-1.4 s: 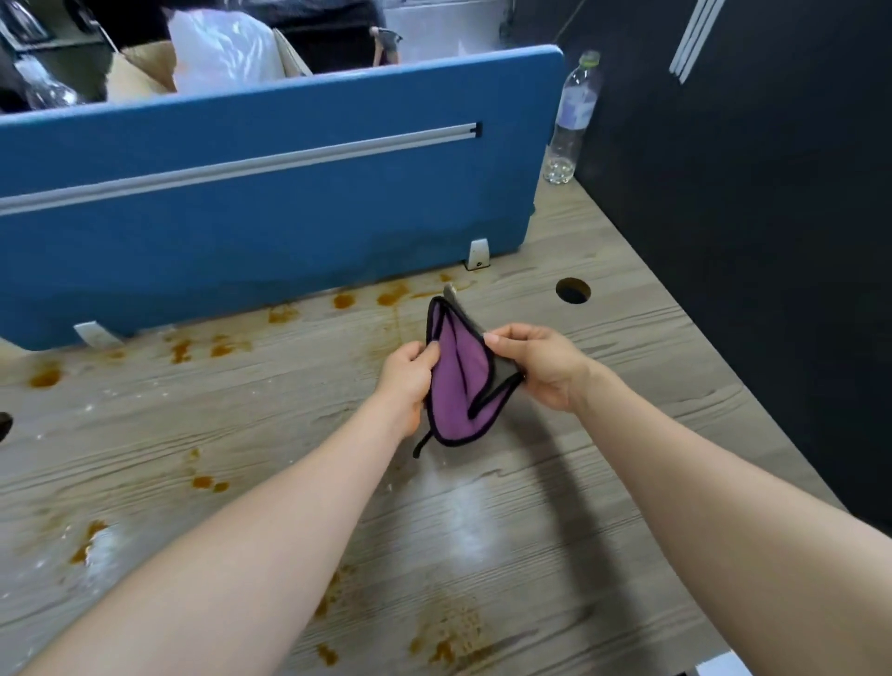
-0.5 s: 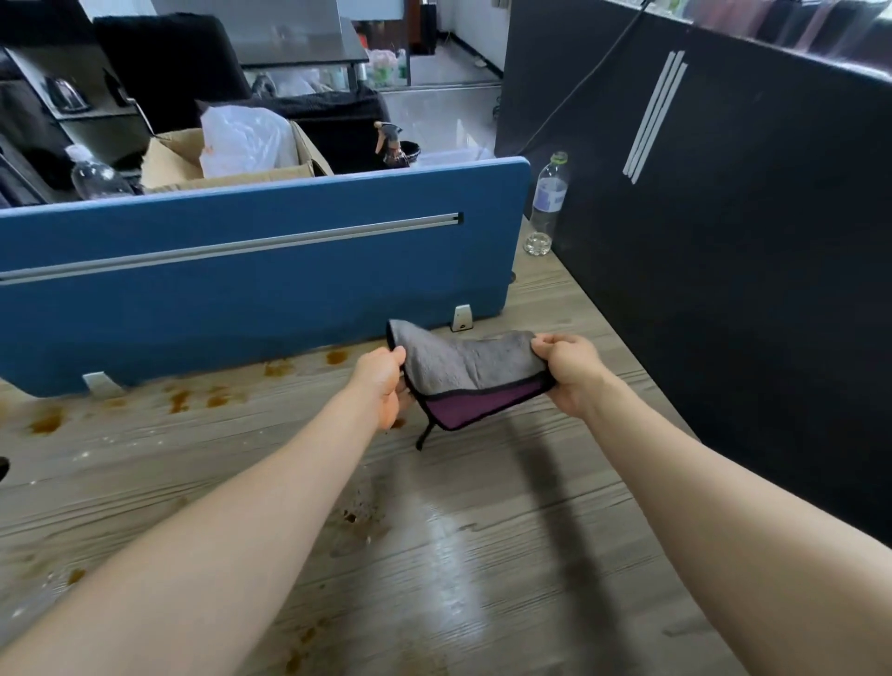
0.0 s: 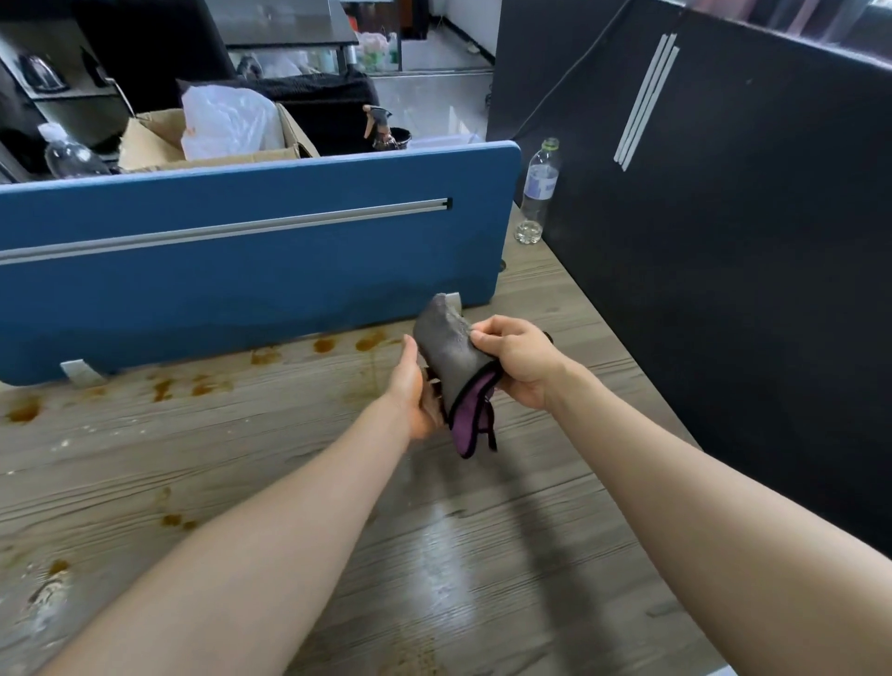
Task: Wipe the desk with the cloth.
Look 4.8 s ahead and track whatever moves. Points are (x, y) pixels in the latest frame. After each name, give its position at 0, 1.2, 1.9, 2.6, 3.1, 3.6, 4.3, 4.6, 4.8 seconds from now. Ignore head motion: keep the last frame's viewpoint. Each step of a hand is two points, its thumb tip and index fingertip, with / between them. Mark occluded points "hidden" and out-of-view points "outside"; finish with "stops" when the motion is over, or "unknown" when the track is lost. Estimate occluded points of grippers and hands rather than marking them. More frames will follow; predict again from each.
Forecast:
gray and purple cloth: (457, 371) (523, 386) (527, 386) (486, 381) (503, 333) (484, 332) (475, 312) (462, 324) (470, 329)
left hand: (418, 332)/(464, 364) (445, 402)/(438, 380) (445, 400)/(439, 379) (445, 399)/(438, 377) (426, 365)/(423, 350) stops
right hand: (470, 335)/(469, 337) (497, 388)/(498, 358) (521, 380)/(525, 353) (476, 382)/(477, 350) (494, 329)/(500, 307) (479, 323)/(481, 302) (481, 294)/(482, 278) (471, 301)/(469, 292) (483, 303)/(478, 298)

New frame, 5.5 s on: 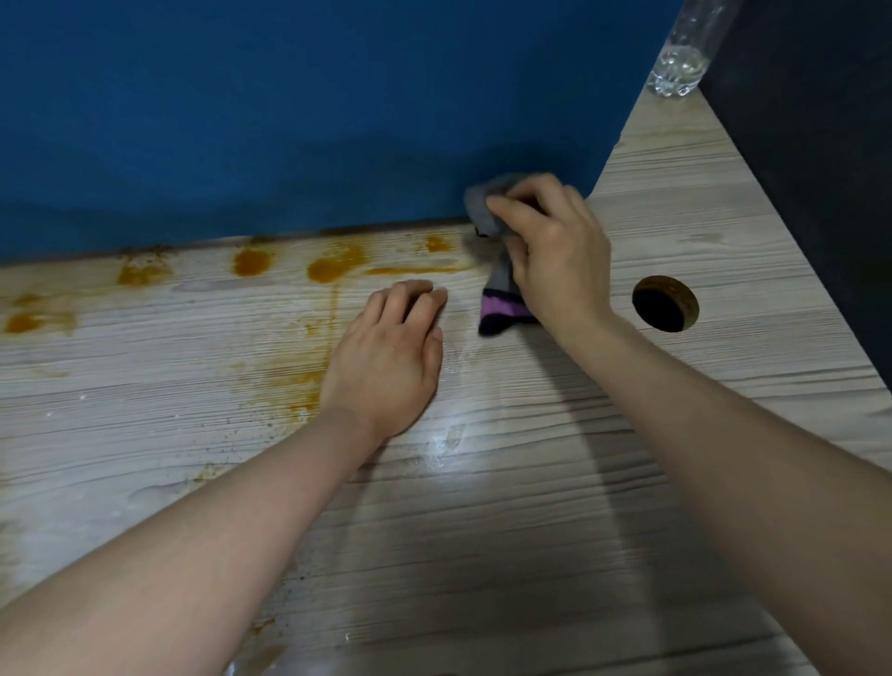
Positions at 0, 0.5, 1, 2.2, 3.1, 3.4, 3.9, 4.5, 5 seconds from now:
gray and purple cloth: (502, 258) (508, 273) (498, 278) (530, 270) (537, 270) (545, 264) (532, 285) (441, 289) (484, 281)
left hand: (435, 326)/(435, 288) (435, 324)/(435, 287) (436, 324)/(436, 289) (435, 325)/(437, 290) (437, 324)/(435, 290) (436, 325)/(435, 291) (436, 324)/(437, 288) (283, 328)/(285, 289) (278, 332)/(287, 295)
right hand: (515, 230)/(497, 209) (521, 247)/(510, 223) (509, 254)/(486, 224) (552, 232)/(540, 223) (557, 230)/(538, 219) (566, 226)/(553, 214) (541, 261)/(531, 235) (456, 272)/(444, 240) (499, 260)/(503, 235)

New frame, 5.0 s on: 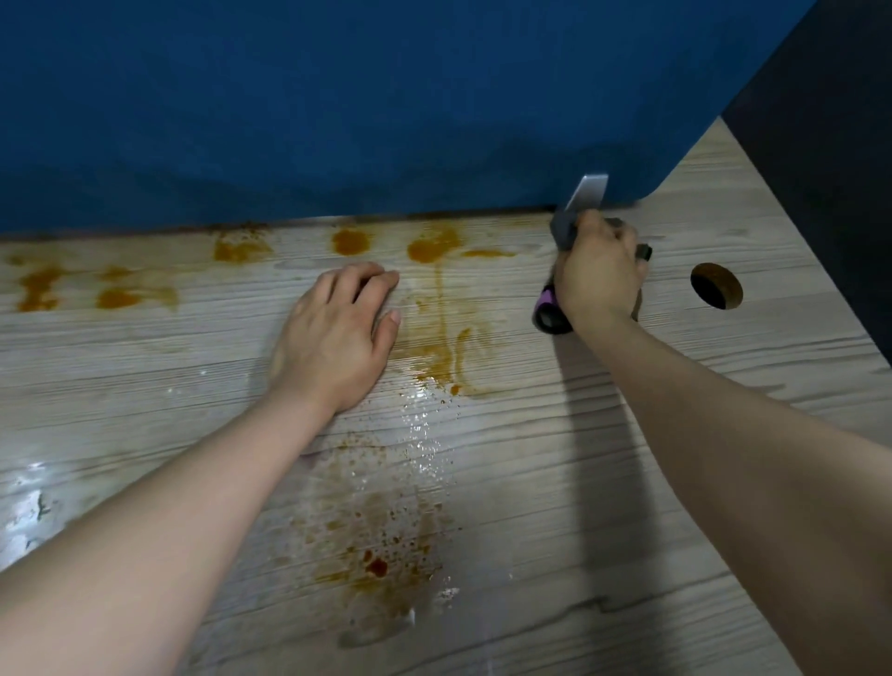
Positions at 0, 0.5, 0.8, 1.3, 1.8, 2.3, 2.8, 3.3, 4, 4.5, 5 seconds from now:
gray and purple cloth: (564, 265) (528, 268) (518, 256) (532, 255) (530, 255) (529, 253) (528, 249) (562, 244) (589, 243) (548, 250) (539, 256)
right hand: (584, 246)/(582, 224) (540, 219)/(561, 203) (556, 214)/(555, 210) (553, 216)/(558, 210) (553, 212)/(561, 214) (554, 228)/(552, 215) (552, 222)/(553, 219) (587, 246)/(569, 214) (617, 245)/(597, 212) (564, 254)/(565, 224) (570, 230)/(564, 197)

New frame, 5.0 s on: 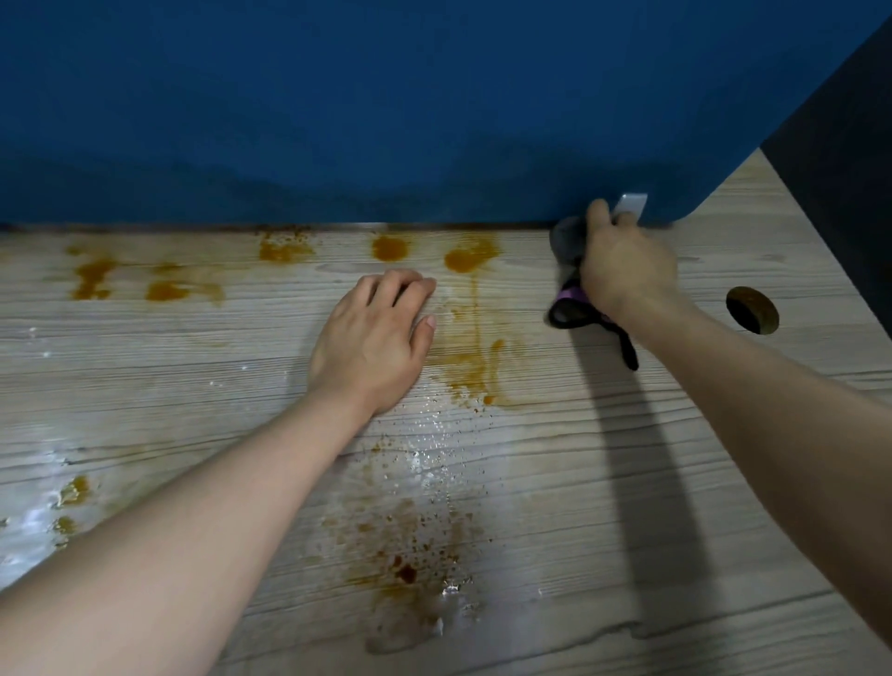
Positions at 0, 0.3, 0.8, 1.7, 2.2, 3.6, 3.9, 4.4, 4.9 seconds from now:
gray and purple cloth: (574, 272) (560, 282) (511, 280) (540, 267) (522, 266) (516, 269) (482, 277) (505, 280) (518, 257)
left hand: (429, 312)/(426, 279) (427, 313)/(425, 282) (427, 313)/(425, 281) (429, 311)/(428, 279) (429, 310)/(427, 278) (428, 311)/(427, 278) (429, 311)/(428, 278) (433, 314)/(430, 282) (541, 271)/(525, 223)
right hand: (608, 248)/(603, 215) (580, 260)/(574, 241) (544, 233)/(545, 230) (557, 242)/(557, 240) (533, 241)/(531, 241) (515, 244)/(522, 230) (480, 252)/(478, 247) (578, 268)/(574, 274) (578, 279)/(571, 267)

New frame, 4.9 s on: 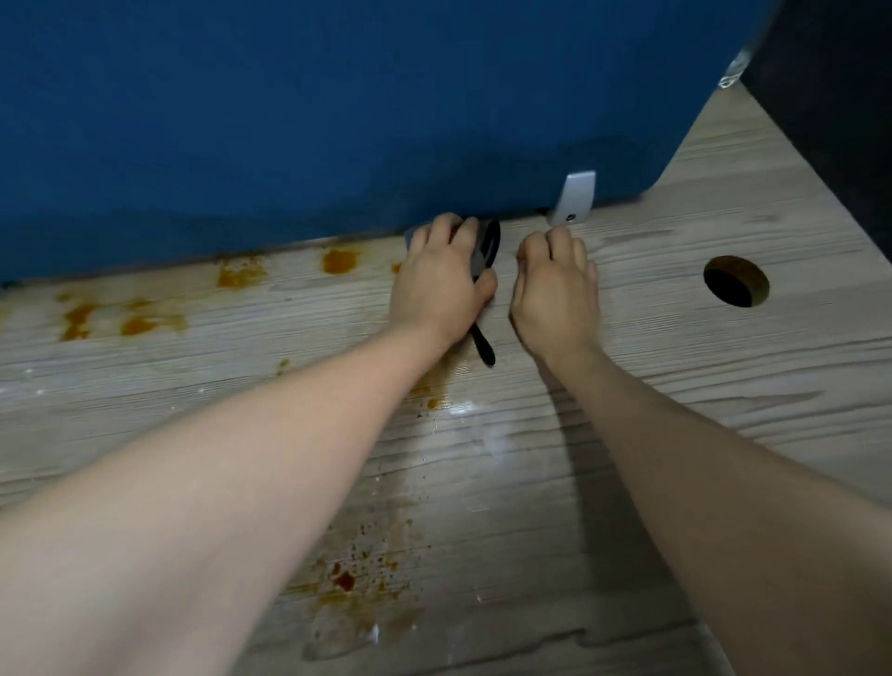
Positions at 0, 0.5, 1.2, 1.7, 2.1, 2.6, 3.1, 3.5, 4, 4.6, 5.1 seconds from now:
gray and purple cloth: (467, 254) (421, 263) (443, 254) (428, 258) (393, 259) (361, 264) (349, 267) (348, 270) (335, 267) (322, 266) (327, 264)
left hand: (489, 266)/(470, 218) (426, 254)/(421, 246) (447, 253)/(440, 230) (423, 247)/(421, 240) (389, 250)/(389, 237) (356, 262)/(355, 249) (340, 265)/(342, 254) (340, 264)/(341, 253) (329, 268)/(331, 255) (309, 268)/(306, 260) (317, 269)/(309, 259)
right hand: (532, 269)/(526, 257) (535, 273)/(529, 251) (531, 275)/(528, 254) (533, 276)/(528, 255) (531, 274)/(530, 256) (525, 269)/(524, 248) (511, 270)/(509, 243) (512, 270)/(510, 252) (512, 268)/(511, 251) stops

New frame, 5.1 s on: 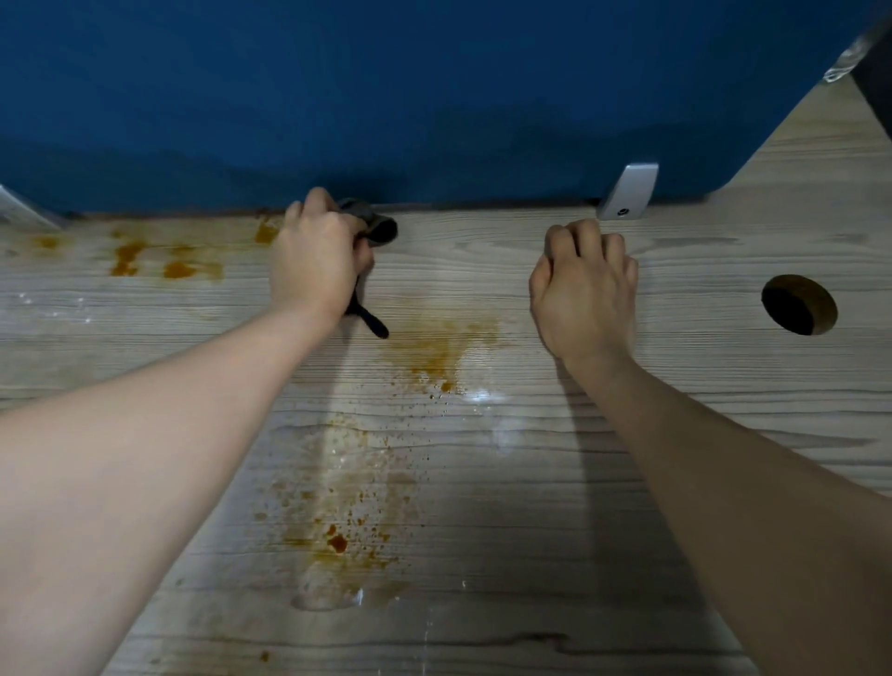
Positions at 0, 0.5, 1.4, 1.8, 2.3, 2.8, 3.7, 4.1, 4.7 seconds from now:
gray and purple cloth: (362, 231) (356, 232) (344, 236) (358, 232) (344, 227) (347, 229) (313, 233) (295, 234) (299, 230)
left hand: (351, 235)/(345, 224) (345, 240)/(343, 233) (329, 267)/(341, 231) (325, 233)/(334, 227) (310, 225)/(320, 214) (324, 227)/(331, 217) (298, 231)/(302, 221) (292, 245)/(296, 233) (287, 233)/(291, 219)
right hand: (552, 255)/(559, 242) (552, 255)/(557, 241) (423, 243)/(436, 220) (416, 257)/(430, 236) (415, 259)/(432, 242) stops

